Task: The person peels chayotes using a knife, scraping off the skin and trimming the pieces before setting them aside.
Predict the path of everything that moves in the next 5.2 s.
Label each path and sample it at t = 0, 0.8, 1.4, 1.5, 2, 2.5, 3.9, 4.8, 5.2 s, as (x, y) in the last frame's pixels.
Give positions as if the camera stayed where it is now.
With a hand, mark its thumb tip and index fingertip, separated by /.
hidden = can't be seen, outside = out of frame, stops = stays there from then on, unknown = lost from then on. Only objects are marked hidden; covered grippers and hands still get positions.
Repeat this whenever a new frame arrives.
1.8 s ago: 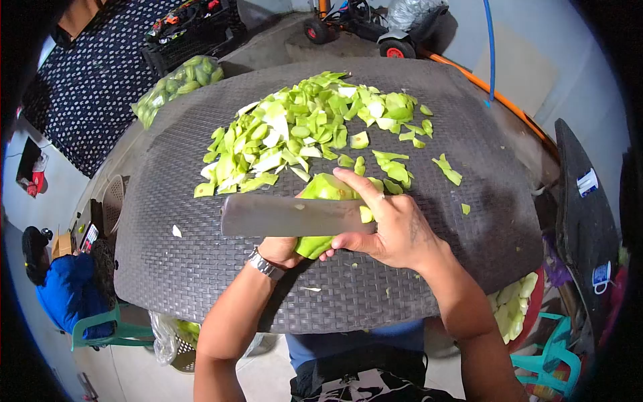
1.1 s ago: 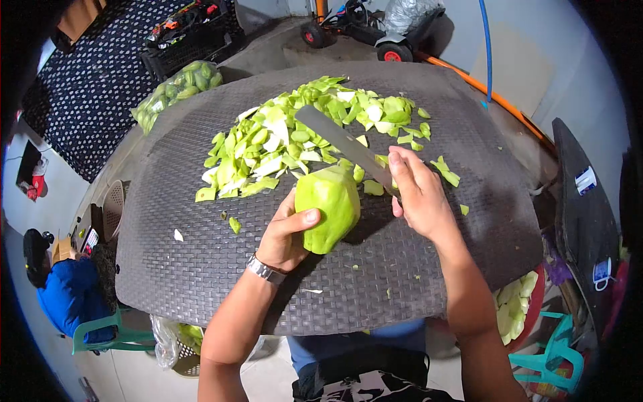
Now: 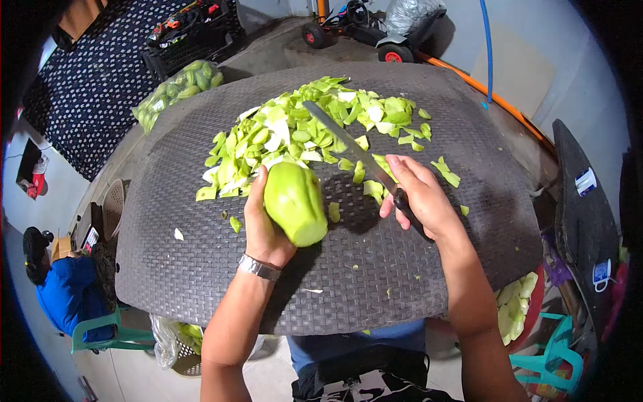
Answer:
green chayote: (295, 204) (333, 205) (316, 203) (316, 202) (321, 201) (316, 199) (327, 203) (319, 208) (318, 209)
broad kitchen knife with black handle: (366, 161) (342, 159) (319, 242) (319, 237) (327, 239) (319, 240) (325, 227) (374, 161) (375, 161)
left hand: (256, 163)/(292, 165) (298, 185)/(341, 183) (287, 181)/(323, 174) (289, 184)/(324, 179) (293, 186)/(330, 180) (292, 185)/(323, 178) (298, 192)/(325, 184) (295, 183)/(330, 185) (295, 182)/(329, 185)
right hand: (391, 155)/(378, 170) (354, 193)/(360, 169) (326, 269)/(338, 176) (326, 265)/(334, 174) (334, 260)/(345, 164) (330, 262)/(347, 166) (333, 249)/(352, 172) (398, 152)/(409, 191) (393, 155)/(404, 179)

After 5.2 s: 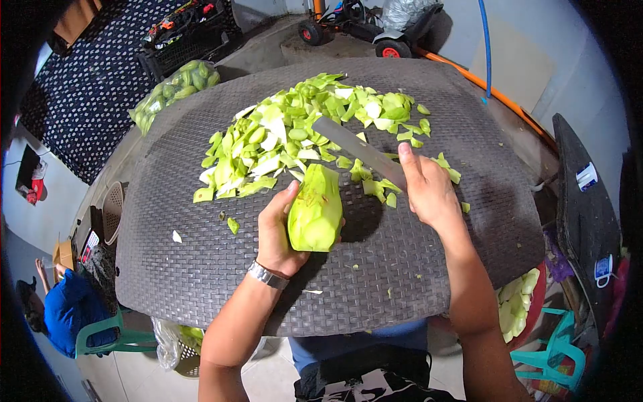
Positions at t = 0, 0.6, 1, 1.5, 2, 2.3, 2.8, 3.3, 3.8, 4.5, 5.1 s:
green chayote: (315, 209) (317, 200) (319, 207) (322, 230) (307, 205) (317, 202) (312, 207) (309, 206) (309, 206) (304, 207) (308, 204)
broad kitchen knife with black handle: (374, 159) (320, 237) (318, 246) (325, 207) (364, 157) (365, 156) (377, 155) (365, 164) (360, 175) (311, 250) (327, 216)
left hand: (291, 182)/(327, 184) (295, 185)/(322, 180) (299, 180)/(335, 176) (306, 199)/(332, 190) (270, 177)/(313, 173) (286, 183)/(323, 175) (283, 184)/(318, 176) (285, 182)/(319, 177) (285, 187)/(316, 177) (287, 184)/(309, 175) (279, 190)/(311, 177)
right hand: (392, 152)/(404, 176) (325, 262)/(339, 173) (326, 267)/(348, 164) (349, 227)/(356, 170) (391, 153)/(403, 189) (388, 155)/(407, 193) (379, 170)/(386, 185) (380, 171)/(384, 176) (372, 177)/(380, 170) (316, 275)/(324, 184) (337, 239)/(331, 179)

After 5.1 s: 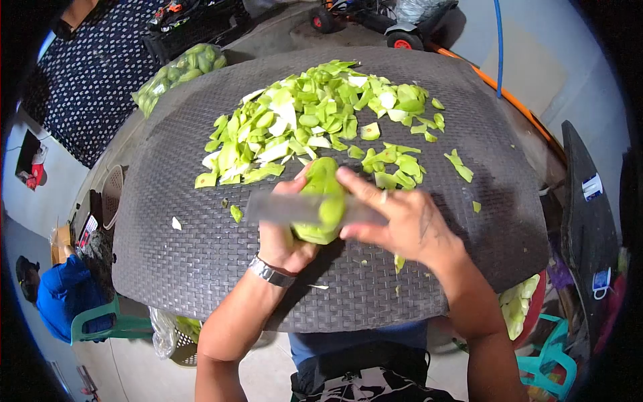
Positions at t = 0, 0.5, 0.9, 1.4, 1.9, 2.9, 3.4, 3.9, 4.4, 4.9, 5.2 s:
green chayote: (320, 195) (316, 191) (326, 192) (316, 198) (331, 192) (335, 192) (320, 186) (313, 191) (312, 191) (316, 195) (317, 197)
broad kitchen knife with black handle: (340, 209) (332, 230) (347, 218) (375, 153) (346, 220) (354, 210) (385, 151) (427, 151) (324, 244) stops
left hand: (289, 179)/(323, 167) (287, 173)/(320, 163) (295, 177)/(333, 168) (284, 174)/(335, 165) (288, 180)/(334, 173) (285, 189)/(334, 181) (280, 164)/(331, 154) (276, 164)/(325, 160) (277, 163)/(327, 170) (284, 167)/(328, 169) (291, 169)/(330, 173)
right hand: (349, 234)/(346, 170) (334, 254)/(353, 165) (346, 243)/(365, 155) (384, 175)/(398, 160) (347, 246)/(370, 157) (357, 232)/(376, 157) (403, 156)/(411, 187) (450, 126)/(398, 173) (327, 273)/(358, 220) (327, 272)/(360, 222) (326, 275)/(363, 228)

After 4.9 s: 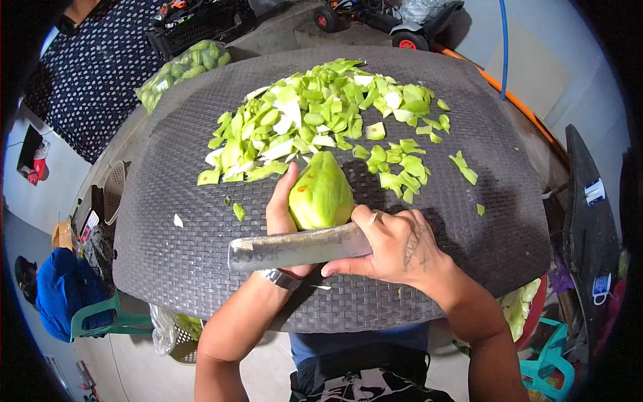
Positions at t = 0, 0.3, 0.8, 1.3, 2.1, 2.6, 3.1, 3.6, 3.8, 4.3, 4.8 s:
green chayote: (320, 195) (322, 197) (320, 192) (316, 193) (318, 189) (322, 187) (327, 189) (338, 196) (324, 203) (335, 201) (322, 195)
broad kitchen knife with black handle: (325, 245) (326, 249) (356, 213) (393, 149) (417, 163) (333, 234) (340, 230) (351, 221) (374, 188) (406, 135) (335, 242)
left hand: (289, 166)/(333, 169) (295, 168)/(335, 173) (293, 170)/(332, 175) (283, 172)/(324, 163) (291, 168)/(330, 164) (286, 168)/(328, 166) (296, 172)/(334, 170) (308, 175)/(344, 173) (298, 170)/(339, 171) (311, 173)/(340, 168) (293, 166)/(334, 168)
right hand: (331, 273)/(365, 223) (329, 276)/(367, 229) (351, 237)/(390, 202) (413, 155)/(414, 208) (439, 135)/(405, 185) (331, 263)/(376, 221) (338, 254)/(379, 216) (345, 244)/(388, 213) (374, 204)/(411, 193) (410, 161)/(427, 177) (335, 267)/(370, 217)

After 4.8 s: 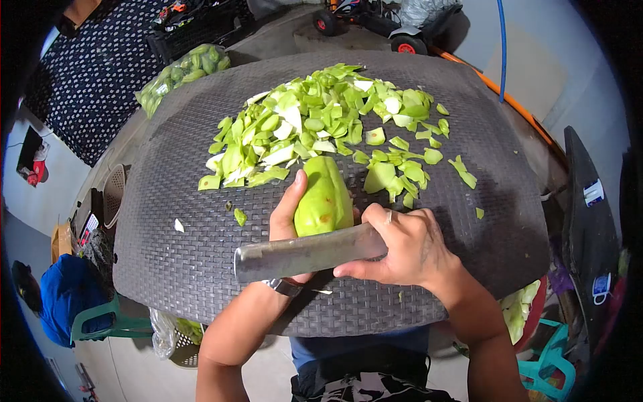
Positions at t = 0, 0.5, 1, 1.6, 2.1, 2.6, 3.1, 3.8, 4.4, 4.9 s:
green chayote: (323, 201) (328, 200) (324, 190) (331, 217) (337, 198) (338, 219) (338, 199) (324, 213) (331, 227) (334, 197)
broad kitchen knife with black handle: (337, 247) (347, 236) (348, 219) (374, 182) (345, 231) (408, 160) (356, 220) (361, 203) (379, 183) (344, 236)
left hand: (294, 172)/(335, 174) (304, 174)/(343, 181) (291, 173)/(328, 170) (305, 184)/(347, 186) (304, 179)/(349, 179) (307, 185)/(362, 191) (284, 193)/(353, 198) (286, 179)/(327, 176) (301, 192)/(351, 189) (303, 180)/(344, 180)
right hand: (336, 272)/(371, 222) (345, 258)/(380, 217) (349, 242)/(384, 217) (374, 201)/(408, 194) (346, 253)/(384, 221) (407, 176)/(434, 182) (356, 241)/(396, 212) (365, 228)/(399, 213) (377, 204)/(408, 199) (347, 260)/(381, 220)

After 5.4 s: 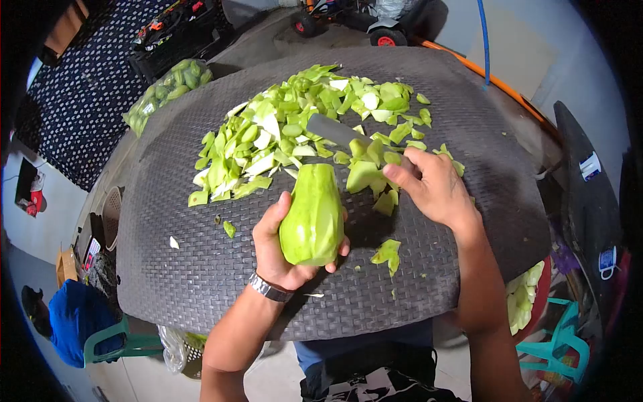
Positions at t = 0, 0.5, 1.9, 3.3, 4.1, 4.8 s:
green chayote: (312, 216) (323, 205) (322, 199) (303, 211) (304, 205) (305, 210)
broad kitchen knife with black handle: (376, 150) (338, 231) (334, 173) (309, 258) (304, 238) (310, 238)
left hand: (276, 190)/(333, 188) (286, 195)/(341, 200) (296, 189)/(322, 174) (281, 185)/(318, 185) (275, 194)/(300, 167) (279, 210)/(297, 161)
right hand: (380, 175)/(410, 179) (339, 251)/(372, 211) (331, 229)/(356, 203) (319, 282)/(315, 190) (327, 261)/(321, 188) (333, 266)/(339, 185)

